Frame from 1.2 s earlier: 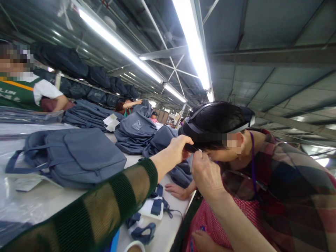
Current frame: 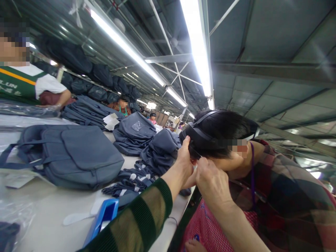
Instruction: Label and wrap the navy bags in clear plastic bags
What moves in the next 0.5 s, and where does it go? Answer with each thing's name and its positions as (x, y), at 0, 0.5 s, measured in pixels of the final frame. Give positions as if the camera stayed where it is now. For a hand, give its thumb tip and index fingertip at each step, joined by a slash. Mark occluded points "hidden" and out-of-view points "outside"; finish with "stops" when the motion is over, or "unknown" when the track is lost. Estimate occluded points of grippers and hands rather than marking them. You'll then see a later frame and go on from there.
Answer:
right hand: (204, 167)/(200, 169) (196, 161)/(195, 167)

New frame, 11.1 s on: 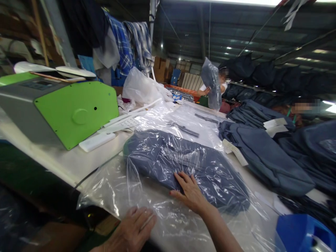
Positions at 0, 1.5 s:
left hand: (141, 231)/(153, 223) (159, 215)/(169, 201)
right hand: (173, 187)/(174, 174) (167, 216)/(174, 176)

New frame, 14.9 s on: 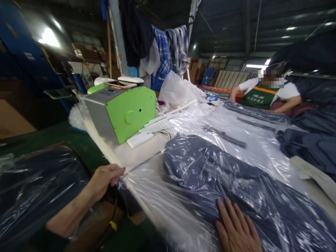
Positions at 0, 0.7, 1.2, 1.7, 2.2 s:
navy bag in clear plastic bag: (236, 193) (234, 210) (232, 207) (239, 208) (239, 201)
left hand: (129, 171)/(124, 179) (209, 226)/(223, 211) (206, 227)/(225, 222) (214, 235)/(223, 240) (222, 224)/(222, 224)

